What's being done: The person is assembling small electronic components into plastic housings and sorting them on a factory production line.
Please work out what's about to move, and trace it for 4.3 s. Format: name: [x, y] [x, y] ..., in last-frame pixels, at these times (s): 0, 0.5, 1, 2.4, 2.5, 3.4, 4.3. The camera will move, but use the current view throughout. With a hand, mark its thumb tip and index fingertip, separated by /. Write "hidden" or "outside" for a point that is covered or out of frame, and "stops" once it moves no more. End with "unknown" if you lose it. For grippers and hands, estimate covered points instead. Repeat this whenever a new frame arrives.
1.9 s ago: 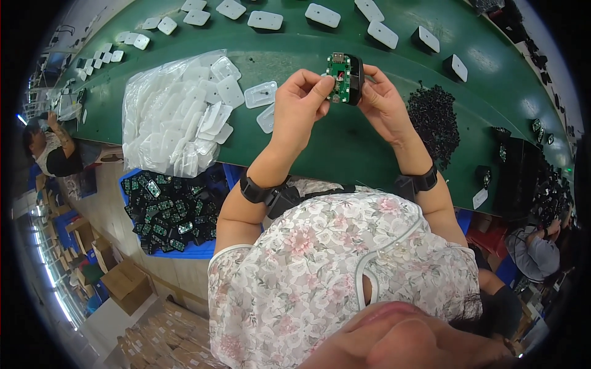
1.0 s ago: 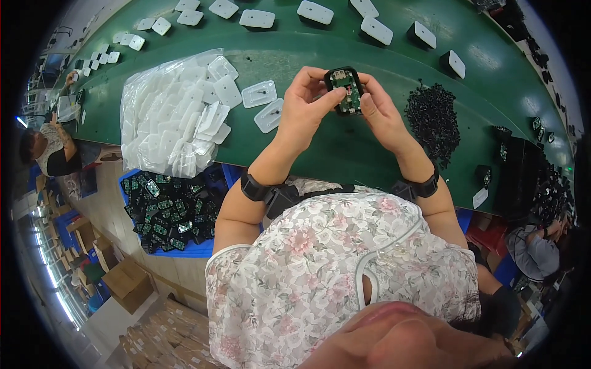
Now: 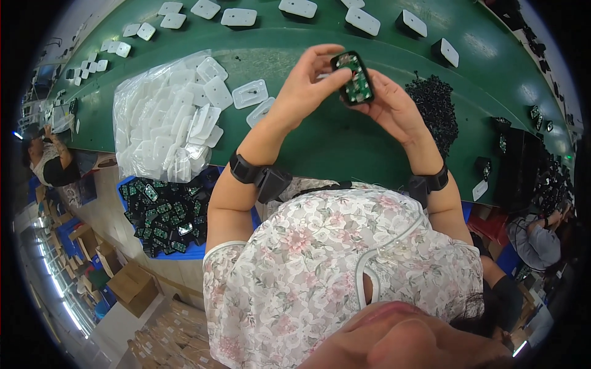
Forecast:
black plastic housing: [353, 78] [330, 75] [330, 82] [417, 60] [435, 57] [453, 64] [453, 64]
translucent white plastic cover: [325, 77] [325, 77] hidden [428, 60] [445, 57] [460, 60] [460, 60]
black plastic housing: [501, 124] [501, 124] [501, 124] [501, 124] [501, 124] [501, 124] [372, 88]
left hand: [346, 76]/[342, 56] [302, 83]/[308, 58] [297, 97]/[319, 71] [364, 80]/[365, 68] [361, 79]/[363, 67] [276, 98]/[282, 88] [271, 125]/[258, 104]
right hand: [377, 75]/[349, 69] [347, 77]/[328, 63] [349, 81]/[326, 71] [426, 65]/[429, 46] [446, 62]/[449, 46] [497, 82]/[499, 72] [381, 92]/[379, 75]

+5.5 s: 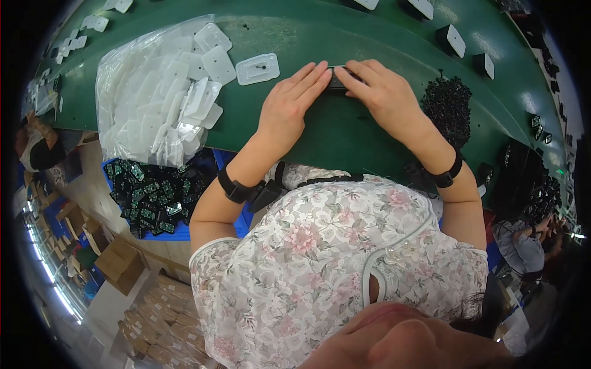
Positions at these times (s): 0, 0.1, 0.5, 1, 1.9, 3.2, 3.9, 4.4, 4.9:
black plastic housing: [340, 78] [342, 77] [356, 92] [369, 85] [501, 87] [514, 109] stops
translucent white plastic cover: [335, 89] [336, 89] hidden hidden [503, 86] [521, 108] stops
black plastic housing: hidden hidden hidden hidden hidden [434, 84] [402, 65] [385, 65] [344, 75]
translucent white plastic cover: [258, 68] [258, 68] [258, 68] [258, 68] [258, 68] [265, 61] [346, 68] [350, 70] [384, 75]
left hand: [304, 97]/[329, 72] [305, 99]/[329, 73] [307, 99]/[336, 75] [328, 99]/[337, 70] [339, 80]/[346, 64] [261, 74]/[261, 49] [338, 75]/[350, 50] [329, 72]/[342, 45] [310, 80]/[335, 58]
right hand: [356, 90]/[340, 70] [356, 93]/[341, 72] [362, 97]/[351, 73] [362, 87]/[353, 62] [500, 83]/[500, 71] [451, 88]/[451, 64] [408, 70]/[405, 45] [390, 78]/[389, 51] [359, 82]/[346, 57]

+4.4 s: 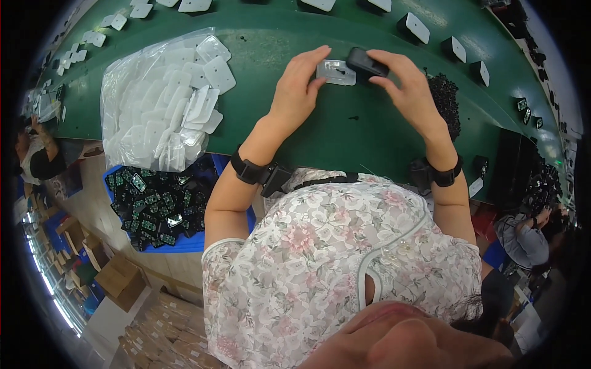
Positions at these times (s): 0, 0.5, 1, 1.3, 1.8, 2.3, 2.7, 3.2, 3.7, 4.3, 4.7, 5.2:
black plastic housing: [367, 63] [336, 76] [347, 69] [397, 61] [516, 106] [503, 104] [487, 80] stops
translucent white plastic cover: [336, 72] [362, 72] [387, 74] [402, 76] [516, 101] [509, 105] [495, 81] stops
black plastic housing: [480, 165] [480, 165] [480, 165] [480, 165] [480, 165] [480, 165] [480, 165] [495, 149] [485, 139] stops
translucent white plastic cover: [476, 187] [476, 187] [476, 187] [476, 187] [476, 187] [476, 187] [476, 187] [476, 187] [476, 167] [425, 116] [401, 106] [413, 98]
left hand: [319, 78]/[329, 51] [302, 87]/[324, 64] [329, 79]/[331, 54] [385, 78]/[384, 60] [367, 84]/[377, 67] [356, 88]/[368, 75] [366, 91]/[377, 81] [428, 133]/[443, 125] [409, 136]/[422, 129] [399, 122]/[407, 99] [375, 98]/[381, 84] [379, 90]/[390, 88]
right hand: [376, 79]/[373, 53] [348, 85]/[334, 62] [353, 73]/[346, 47] [410, 81]/[417, 52] [518, 95]/[526, 93] [505, 105]/[504, 86] [489, 170]/[503, 148] [475, 129]/[488, 129] [463, 151]/[477, 157] [396, 132]/[409, 122] [429, 122]/[435, 122] [442, 112]/[447, 106]

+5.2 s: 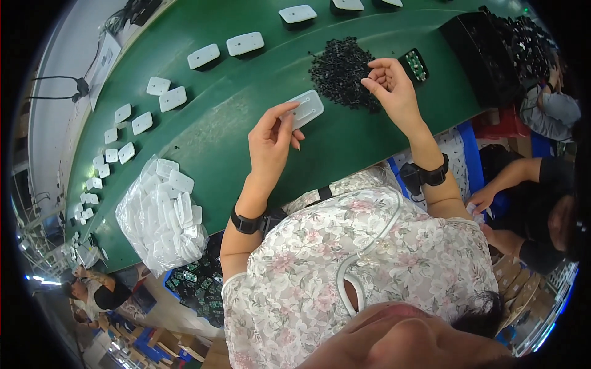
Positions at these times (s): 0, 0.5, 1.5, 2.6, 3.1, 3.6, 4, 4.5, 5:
black plastic housing: [414, 67] [414, 67] [414, 67] [414, 67] [413, 55] [313, 130] [257, 128] [275, 120] [294, 73]
translucent white plastic cover: [303, 109] [293, 102] [289, 105] [318, 115] [253, 122] [258, 121] [268, 112] [281, 100] [298, 87]
small black plastic pin: [364, 80] [310, 106] [299, 104] [305, 116] [248, 119] [266, 116] hidden hidden hidden
left hand: [290, 115]/[297, 105] [303, 113]/[305, 102] [292, 113]/[290, 103] [297, 119]/[302, 108] [241, 107]/[236, 104] [262, 128]/[252, 108] [254, 133]/[254, 108] [271, 136]/[268, 111] [284, 98]/[286, 89]
right hand: [367, 77]/[367, 67] [313, 101]/[313, 90] [312, 109]/[314, 106] [314, 119]/[324, 107] [395, 59]/[399, 42] [334, 131]/[321, 117] [282, 116]/[265, 104] [294, 123]/[274, 112] [294, 91]/[290, 61]

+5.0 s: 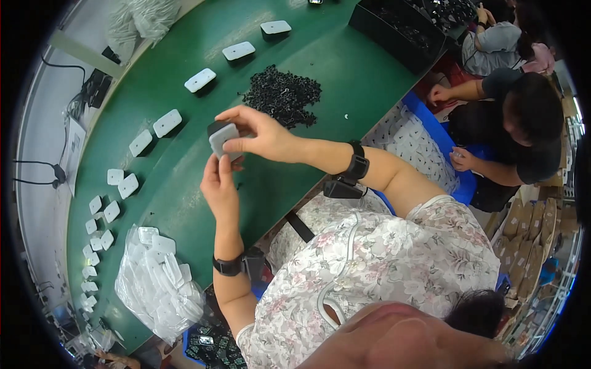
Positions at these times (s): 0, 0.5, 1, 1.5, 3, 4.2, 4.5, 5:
black plastic housing: [220, 131] [297, 20] [277, 4] [272, 17] [269, 13] [269, 13] [269, 13] hidden
translucent white plastic cover: [226, 143] [294, 17] outside [269, 9] [270, 6] [270, 6] [270, 6] hidden
left hand: [225, 154]/[226, 145] [230, 189]/[223, 175] [234, 203]/[230, 192] [230, 206]/[231, 197] [253, 191]/[251, 186] [247, 301]/[240, 315] [259, 295]/[247, 300] [265, 272]/[254, 288]
right hand: [227, 147]/[218, 120] [293, 15]/[292, 5] outside outside [311, 98]/[310, 74] [312, 54]/[323, 45] [240, 280]/[234, 279] [219, 277]/[212, 265]

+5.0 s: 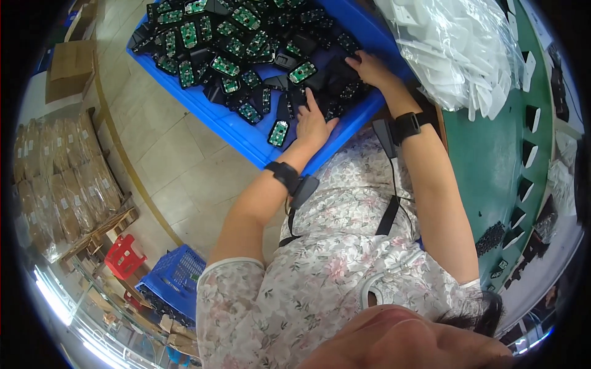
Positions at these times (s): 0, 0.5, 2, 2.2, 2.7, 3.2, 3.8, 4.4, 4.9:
bunch of black housings with circuit boards: hidden [331, 97] [331, 84] [335, 89] [338, 94] [348, 86] [343, 74] [377, 63] [518, 253]
left hand: [339, 122]/[309, 93] [326, 97]/[302, 88] [328, 74]/[302, 67] [328, 81]/[313, 76] [317, 75]/[329, 75] [344, 72]/[353, 72] [322, 62]/[339, 59] [326, 79]/[343, 20] [524, 248]/[530, 231]
right hand: [346, 57]/[356, 52] [334, 66]/[351, 55] [337, 61]/[354, 38] [332, 67]/[343, 42] [320, 80]/[330, 54] [340, 75]/[348, 53] [334, 77]/[343, 48] [344, 121]/[407, 60] [513, 250]/[521, 266]

